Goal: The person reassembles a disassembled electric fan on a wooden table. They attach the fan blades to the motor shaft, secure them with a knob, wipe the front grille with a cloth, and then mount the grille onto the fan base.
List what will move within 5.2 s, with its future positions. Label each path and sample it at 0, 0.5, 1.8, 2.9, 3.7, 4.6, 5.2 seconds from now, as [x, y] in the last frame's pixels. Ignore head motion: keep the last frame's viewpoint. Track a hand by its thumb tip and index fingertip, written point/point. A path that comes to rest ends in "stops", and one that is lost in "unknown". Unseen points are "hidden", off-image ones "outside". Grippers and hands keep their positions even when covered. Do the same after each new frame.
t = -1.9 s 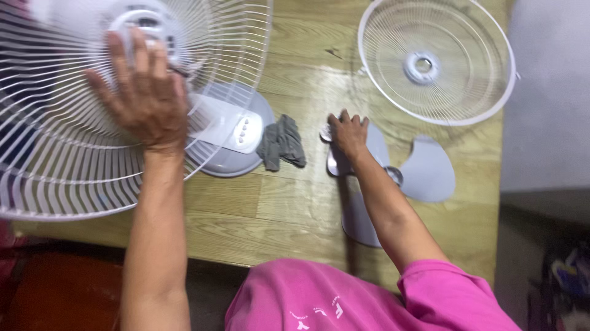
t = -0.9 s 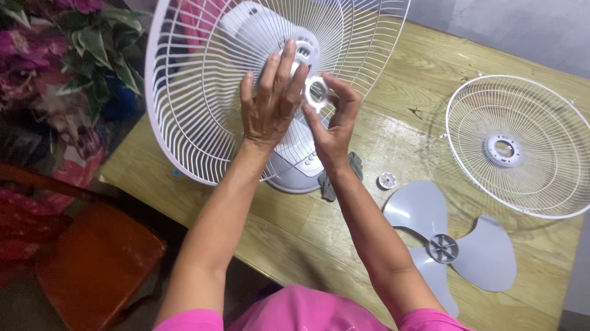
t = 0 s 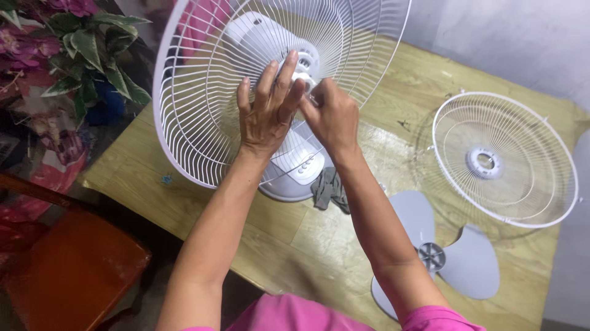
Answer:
white plastic grille lock nut: [305, 85] [301, 86] [303, 94] [297, 87] [301, 89] [299, 96] [301, 91]
left hand: [292, 87]/[297, 84] [298, 92]/[298, 89] [305, 112]/[292, 63] [299, 94]/[282, 67] [293, 96]/[286, 68] [305, 109]/[287, 67] [299, 96]/[287, 68]
right hand: [297, 96]/[320, 89] [299, 114]/[324, 79] [317, 111]/[331, 62] [295, 109]/[313, 99] [300, 91]/[308, 85] [314, 95]/[328, 77] [295, 108]/[306, 85]

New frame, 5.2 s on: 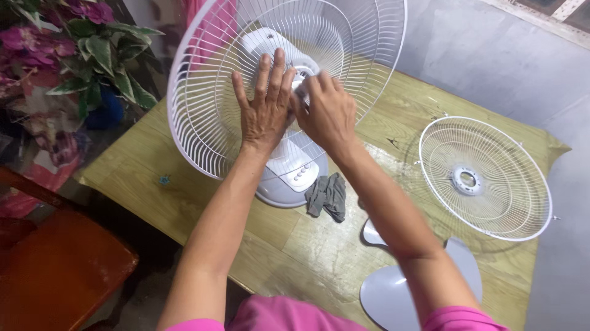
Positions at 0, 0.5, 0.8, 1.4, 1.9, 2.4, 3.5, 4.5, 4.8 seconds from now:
left hand: [298, 95]/[291, 67] [299, 96]/[291, 69] [304, 100]/[292, 69] [301, 113]/[294, 68] [308, 103]/[285, 73] [302, 99]/[285, 72] [294, 92]/[284, 72] stops
right hand: [294, 104]/[306, 84] [295, 108]/[293, 88] [294, 102]/[306, 112] [313, 128]/[318, 92] [292, 111]/[309, 109] [293, 113]/[319, 74] [291, 100]/[308, 84] [295, 104]/[291, 85] [293, 105]/[298, 87]

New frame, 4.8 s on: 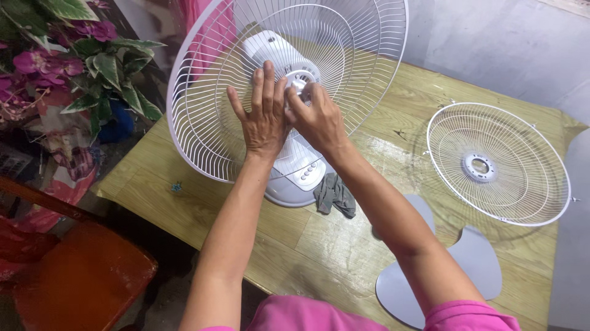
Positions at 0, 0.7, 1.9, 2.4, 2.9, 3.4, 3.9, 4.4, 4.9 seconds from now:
white plastic grille lock nut: [297, 90] [300, 94] [304, 89] [279, 85] stops
grey three-blade fan propeller: [435, 259] [435, 259] [435, 259] [435, 259] [436, 252] [451, 235] [415, 217] [404, 205] [387, 189]
white table fan with rear grille: [293, 87] [299, 87] [301, 85] [275, 83] stops
left hand: [293, 93]/[282, 76] [311, 104]/[287, 76] [296, 107]/[301, 83] [420, 189]/[443, 178] [416, 261]/[429, 233] [439, 247]/[427, 221] [383, 203]/[381, 196] [393, 198]/[394, 188] [393, 189]/[382, 154]
right hand: [289, 107]/[292, 89] [304, 119]/[304, 81] [308, 109]/[299, 100] [433, 190]/[436, 181] [426, 261]/[442, 240] [451, 238]/[463, 221] [444, 213]/[424, 203] [433, 198]/[427, 199] [396, 176]/[387, 182]

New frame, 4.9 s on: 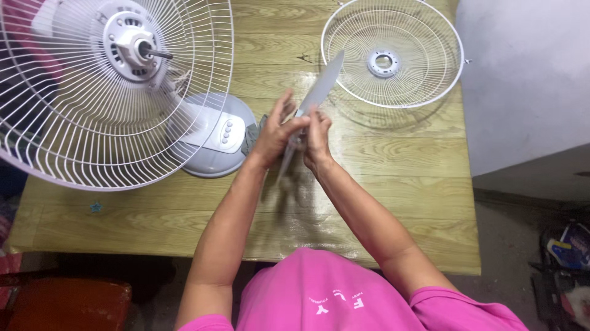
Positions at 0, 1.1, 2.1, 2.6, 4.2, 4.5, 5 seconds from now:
grey three-blade fan propeller: [302, 124] [280, 111] [233, 113] [237, 109] [204, 82] [198, 77] [193, 81]
white table fan with rear grille: [134, 46] [134, 46] [134, 46] [134, 46] hidden [129, 69] [134, 71]
left hand: [306, 122]/[289, 89] [279, 113]/[273, 110] [224, 121]/[221, 109] [218, 111]/[221, 104] unknown
right hand: [314, 107]/[311, 116] [304, 113]/[285, 108] [251, 120]/[250, 93] [250, 122]/[252, 84] [209, 107]/[211, 60] [202, 104]/[205, 63] [189, 111]/[194, 78]

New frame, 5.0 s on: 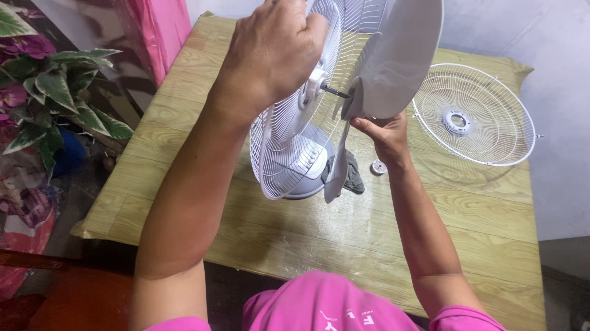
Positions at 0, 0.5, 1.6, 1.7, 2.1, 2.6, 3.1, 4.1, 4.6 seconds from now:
grey three-blade fan propeller: [356, 99] [354, 101] [314, 85] [311, 84] [311, 84] [311, 84] [306, 80] [301, 80] [301, 79]
small white blade knob: [379, 167] [379, 167] [379, 167] [378, 166] [373, 162] [368, 135] [341, 85] [329, 77] [329, 79]
white table fan with rear grille: [306, 84] [308, 84] [288, 75] stops
left hand: [313, 14]/[304, 8] [311, 25]/[307, 7] [360, 60]/[375, 27] [375, 90]/[397, 54] [365, 164]/[371, 150] [328, 106]/[344, 85] [313, 93]/[314, 52] stops
right hand: [354, 122]/[363, 97] [345, 121]/[370, 84] [335, 132]/[341, 101] [347, 133]/[347, 114] [373, 180]/[366, 161] [368, 134]/[366, 129] [328, 98]/[340, 76] [323, 81]/[332, 86] [326, 91]/[333, 75]

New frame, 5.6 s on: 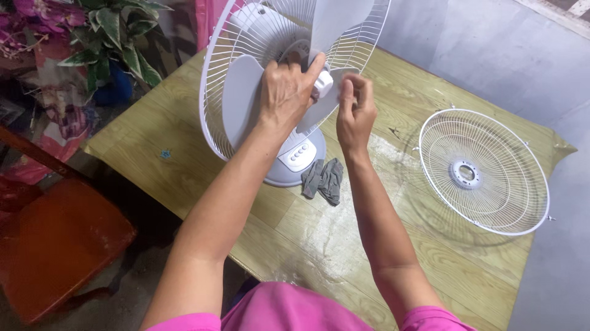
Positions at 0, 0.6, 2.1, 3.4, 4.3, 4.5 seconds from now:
left hand: [311, 95]/[320, 52] [312, 93]/[319, 49] [307, 89]/[320, 52] stops
right hand: [346, 78]/[341, 79] [350, 82]/[352, 67] [317, 87]/[330, 79] [321, 87]/[336, 81] [324, 81]/[329, 80] [318, 88]/[330, 78]

